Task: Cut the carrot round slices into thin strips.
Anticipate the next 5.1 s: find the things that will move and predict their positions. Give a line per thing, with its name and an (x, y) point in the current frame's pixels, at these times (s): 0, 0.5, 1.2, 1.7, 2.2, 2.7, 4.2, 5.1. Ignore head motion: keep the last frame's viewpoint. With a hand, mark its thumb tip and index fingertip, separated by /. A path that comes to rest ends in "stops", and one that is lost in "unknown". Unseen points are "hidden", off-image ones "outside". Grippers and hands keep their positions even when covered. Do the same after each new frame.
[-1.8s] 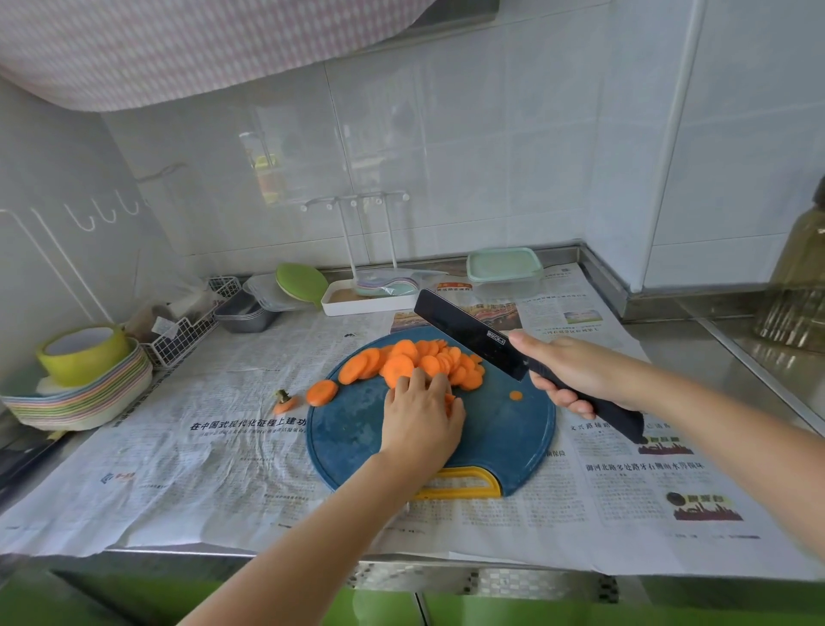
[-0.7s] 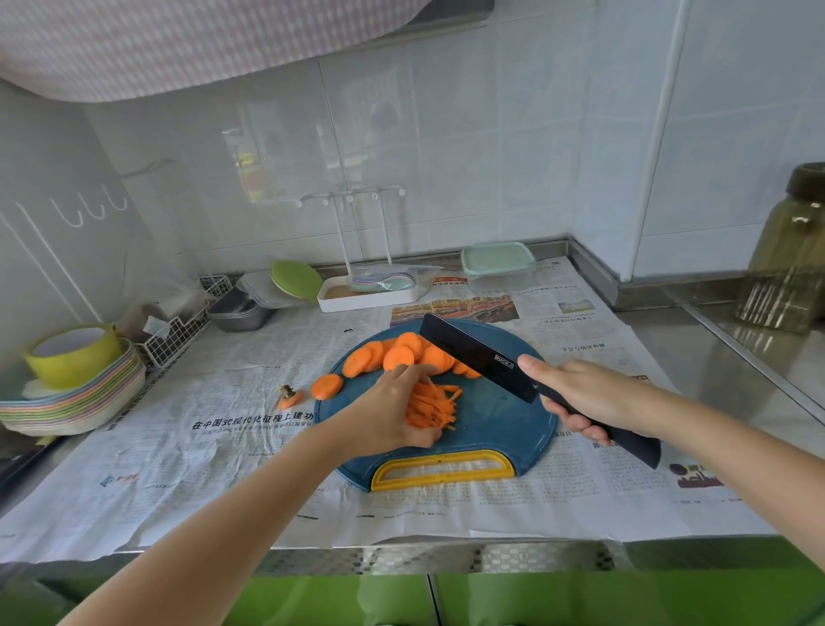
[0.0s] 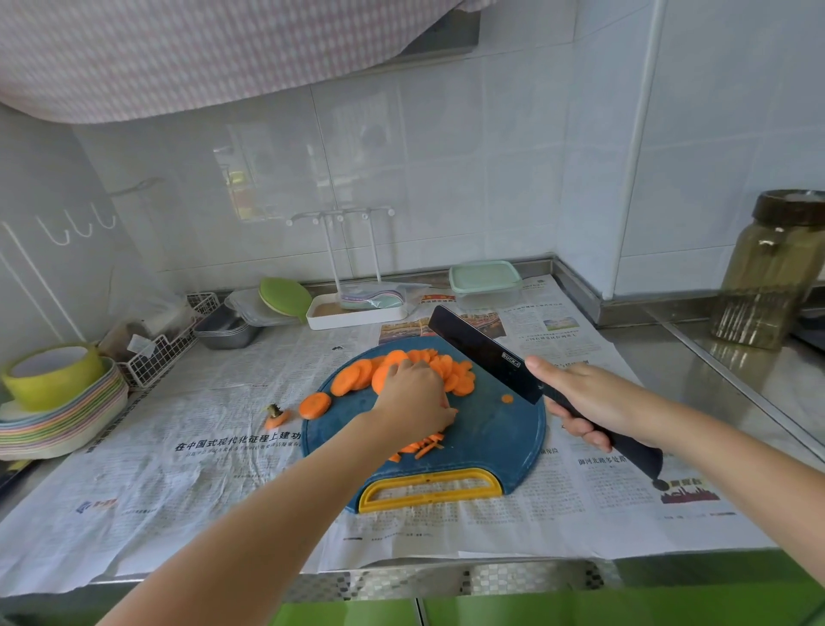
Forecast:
black kitchen knife: (527, 381) (525, 389) (511, 398) (510, 400) (519, 404) (542, 423) (544, 426) (547, 408)
bunch of thin carrot strips: (421, 441) (416, 428) (411, 426) (411, 426) (419, 430) (436, 420) (424, 427) (461, 415)
left hand: (456, 401)/(443, 402) (416, 413)/(418, 407) (373, 433)/(376, 422) (374, 434)/(370, 429) (439, 454)/(445, 396) (443, 431)/(444, 397) (444, 441)/(441, 382) (474, 416)/(463, 388)
right hand: (522, 355)/(567, 414) (520, 364)/(563, 424) (506, 373)/(549, 433) (504, 373)/(546, 435) (514, 379)/(560, 442) (530, 394)/(577, 453) (532, 398)/(575, 459) (536, 377)/(553, 433)

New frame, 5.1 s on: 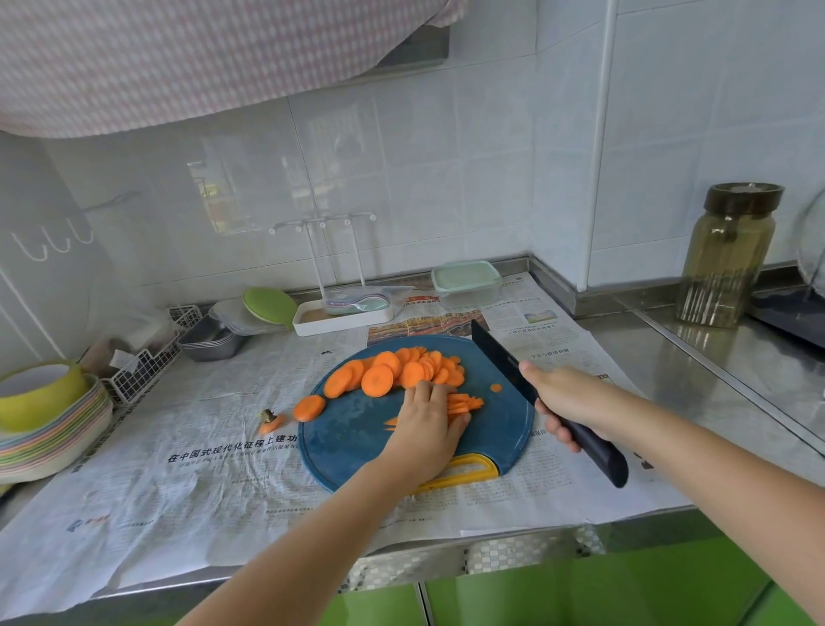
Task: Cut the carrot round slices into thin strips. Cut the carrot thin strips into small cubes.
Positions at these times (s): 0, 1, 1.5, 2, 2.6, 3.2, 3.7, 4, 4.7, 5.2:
black kitchen knife: (532, 391) (520, 436) (518, 436) (518, 438) (519, 438) (540, 449) (529, 454) (537, 442) (539, 458) (516, 473)
bunch of thin carrot strips: (452, 407) (437, 419) (437, 419) (437, 419) (451, 412) (463, 409) stops
left hand: (465, 406)/(452, 381) (390, 421)/(384, 403) (401, 421)/(400, 421) (383, 426)/(380, 419) (468, 411)/(444, 374) (471, 415)/(473, 382) (475, 410)/(471, 383) (469, 400)/(468, 393) (471, 401)/(462, 396) (469, 405)/(458, 410)
right hand: (520, 363)/(539, 414) (510, 408)/(529, 466) (507, 409)/(528, 467) (506, 408)/(527, 464) (510, 408)/(526, 473) (525, 414)/(553, 478) (514, 421)/(539, 482) (524, 411)/(545, 471) (522, 420)/(544, 485) (505, 435)/(525, 517)

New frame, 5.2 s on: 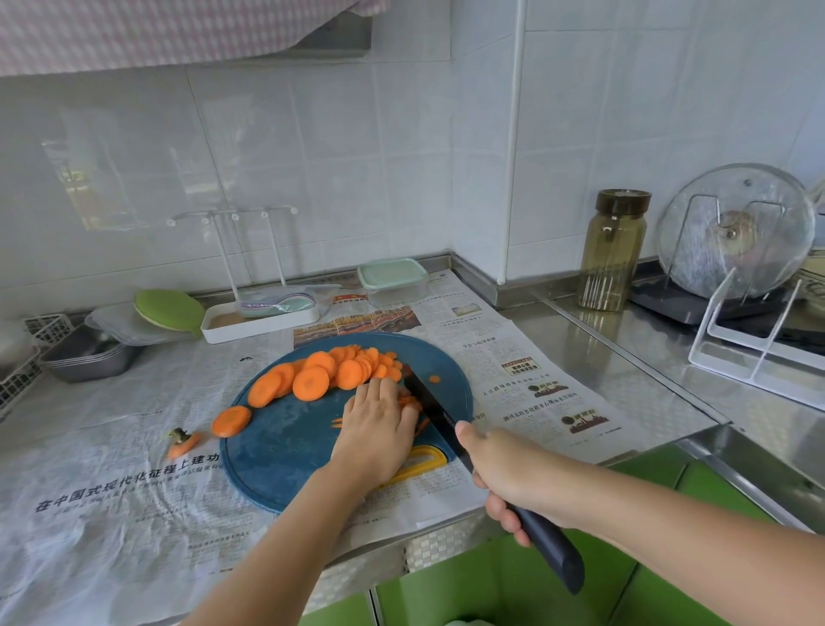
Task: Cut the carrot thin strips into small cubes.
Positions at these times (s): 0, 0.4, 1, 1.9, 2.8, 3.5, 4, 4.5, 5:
black kitchen knife: (467, 456) (470, 447) (481, 441) (466, 446) (461, 451) (470, 449) (487, 421) (492, 421) (486, 429)
bunch of thin carrot strips: (409, 405) (407, 410) (408, 409) (406, 409) (407, 414) (403, 412) (399, 424) (399, 424) (399, 406)
left hand: (413, 396)/(401, 403) (426, 415)/(410, 395) (418, 406)/(408, 400) (411, 397)/(399, 397) (422, 408)/(402, 399) (425, 407)/(419, 400) (436, 379)/(431, 374) (404, 391)/(396, 391) (425, 411)/(397, 365)
right hand: (453, 420)/(479, 497) (460, 411)/(478, 473) (468, 402)/(486, 466) (452, 408)/(470, 470) (447, 414)/(466, 478) (457, 412)/(477, 470) (473, 384)/(497, 445) (476, 385)/(497, 443) (472, 393)/(494, 451)

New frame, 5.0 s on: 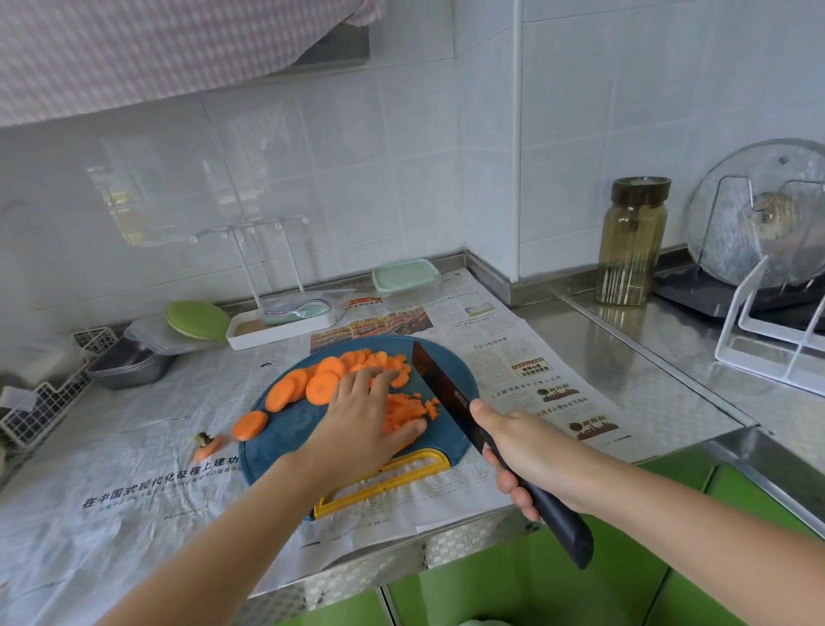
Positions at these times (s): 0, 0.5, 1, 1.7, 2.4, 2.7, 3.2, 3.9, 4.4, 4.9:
black kitchen knife: (482, 435) (462, 443) (456, 450) (450, 454) (455, 453) (452, 440) (447, 450) (444, 456) (444, 461) (455, 446)
left hand: (424, 417)/(402, 370) (414, 409)/(400, 383) (417, 408)/(402, 386) (420, 421)/(402, 387) (403, 402)/(399, 380) (405, 403)/(400, 385) (404, 401)/(398, 389) (402, 407)/(395, 397) (398, 408)/(394, 396) (395, 404)/(390, 394)
right hand: (469, 399)/(490, 457) (448, 405)/(467, 467) (443, 411)/(461, 471) (435, 418)/(458, 487) (441, 417)/(465, 487) (442, 401)/(459, 464) (438, 409)/(454, 474) (424, 416)/(447, 487) (425, 426)/(453, 495) (442, 413)/(463, 471)

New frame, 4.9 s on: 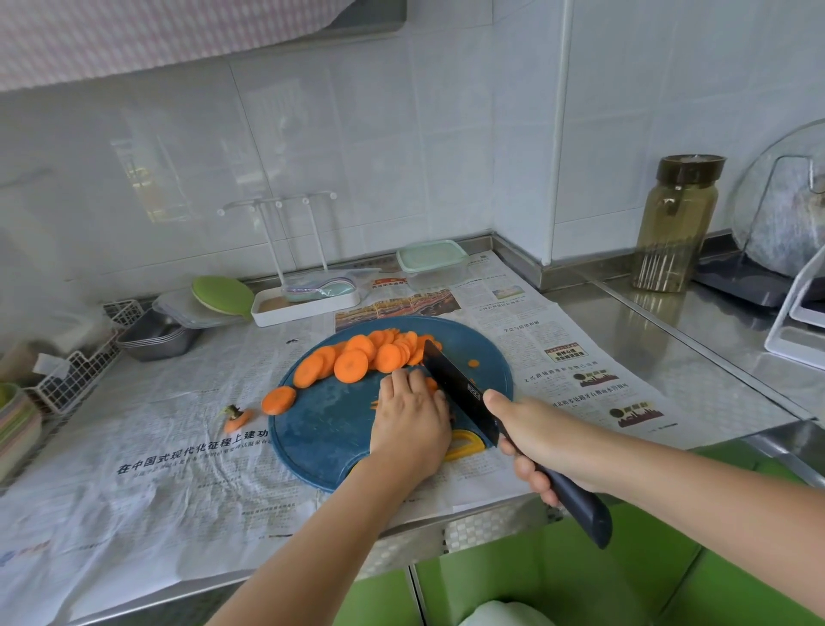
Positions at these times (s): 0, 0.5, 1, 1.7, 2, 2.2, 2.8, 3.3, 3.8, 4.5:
black kitchen knife: (495, 426) (499, 426) (500, 426) (503, 428) (503, 428) (503, 427) (483, 415) (484, 422) (483, 426) (478, 432)
bunch of thin carrot strips: (431, 387) (430, 403) stops
left hand: (432, 381)/(421, 373) (453, 384)/(430, 362) (456, 397)/(447, 370) (447, 395)/(438, 388) (450, 411)/(412, 357) (447, 409)/(410, 361) (446, 401)/(412, 368) stops
right hand: (481, 392)/(504, 452) (485, 390)/(508, 450) (489, 391)/(510, 450) (493, 393)/(514, 452) (491, 394)/(515, 454) (490, 392)/(513, 452) (470, 378)/(492, 440) (469, 387)/(494, 449) (464, 389)/(491, 456) (457, 402)/(489, 462)

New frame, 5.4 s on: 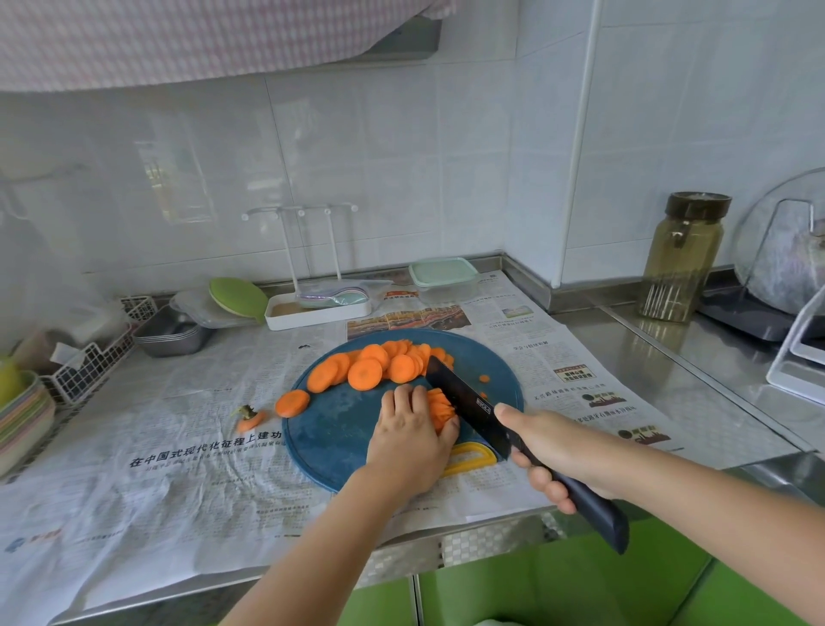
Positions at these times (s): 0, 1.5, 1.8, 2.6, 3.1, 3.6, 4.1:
black kitchen knife: (505, 436) (497, 432) (497, 432) (491, 440) (486, 441) (492, 438) (503, 428)
right hand: (493, 406)/(520, 461) (479, 400)/(507, 459) (478, 400)/(512, 458) (468, 409)/(503, 468) (462, 414)/(498, 470) (474, 407)/(505, 465) (489, 396)/(519, 454)

